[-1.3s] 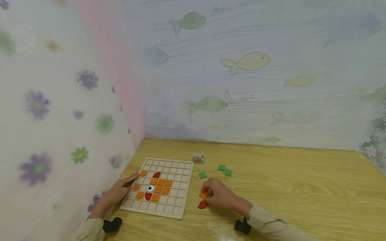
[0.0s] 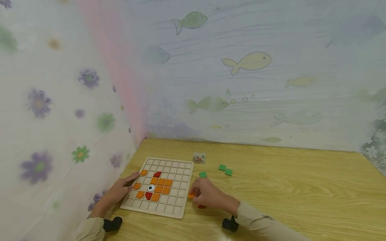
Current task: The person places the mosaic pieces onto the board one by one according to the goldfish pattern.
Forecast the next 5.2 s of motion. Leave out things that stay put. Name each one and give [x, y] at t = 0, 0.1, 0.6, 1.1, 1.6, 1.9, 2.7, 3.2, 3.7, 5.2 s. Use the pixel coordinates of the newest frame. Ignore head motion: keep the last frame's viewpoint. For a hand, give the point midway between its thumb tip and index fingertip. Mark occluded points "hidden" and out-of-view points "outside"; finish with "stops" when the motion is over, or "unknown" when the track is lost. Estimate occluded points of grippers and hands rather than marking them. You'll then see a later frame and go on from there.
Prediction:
orange square tile: [191, 196] [189, 196] [177, 199] [166, 199] stops
right hand: [190, 197] [188, 197] [176, 200] [165, 200] [164, 202] [166, 201] [166, 199] [184, 200] [199, 205] [195, 207]

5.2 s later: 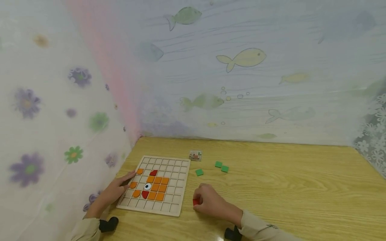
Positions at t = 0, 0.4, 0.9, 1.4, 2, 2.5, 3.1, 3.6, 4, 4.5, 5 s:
red quarter-circle tile: [196, 202] [194, 203] [192, 203] [181, 200] [170, 196] stops
right hand: [191, 205] [190, 205] [188, 207] [178, 203] [167, 200] [164, 198] [166, 197] [179, 188] [197, 178] [215, 170] [221, 170]

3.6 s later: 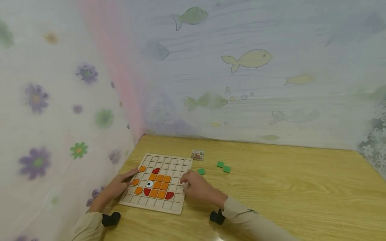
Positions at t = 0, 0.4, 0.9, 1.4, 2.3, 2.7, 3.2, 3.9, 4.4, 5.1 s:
green square tile: [227, 169] [227, 169] [227, 169] [227, 170] [225, 171] [220, 171] [211, 169] [196, 168] [184, 168] [178, 169]
right hand: [181, 186] [199, 178] [217, 169] [223, 170] [223, 172] [218, 171] [208, 170] [193, 169] [181, 168] [176, 168]

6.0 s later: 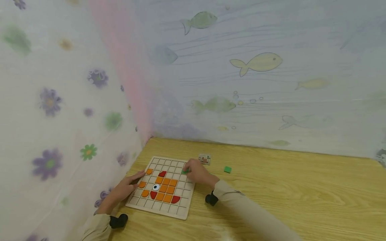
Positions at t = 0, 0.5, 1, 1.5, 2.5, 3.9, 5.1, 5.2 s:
green square tile: [208, 176] [208, 176] [208, 176] [208, 176] [206, 179] [185, 177] stops
right hand: [185, 172] [197, 171] [211, 173] [207, 177] [203, 179] [184, 178] [187, 179] [192, 178]

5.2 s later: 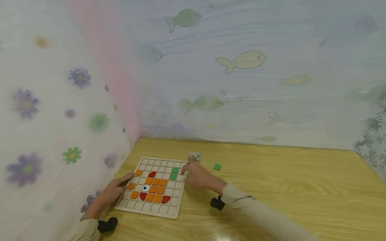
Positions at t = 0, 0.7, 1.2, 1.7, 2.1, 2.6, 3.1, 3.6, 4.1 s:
green square tile: [217, 167] [217, 167] [217, 167] [216, 168] [215, 169] [206, 174] [196, 176] [187, 177] [181, 177]
right hand: [182, 177] [209, 171] [218, 171] [215, 170] [214, 171] [205, 175] [195, 175] [184, 176] [178, 178]

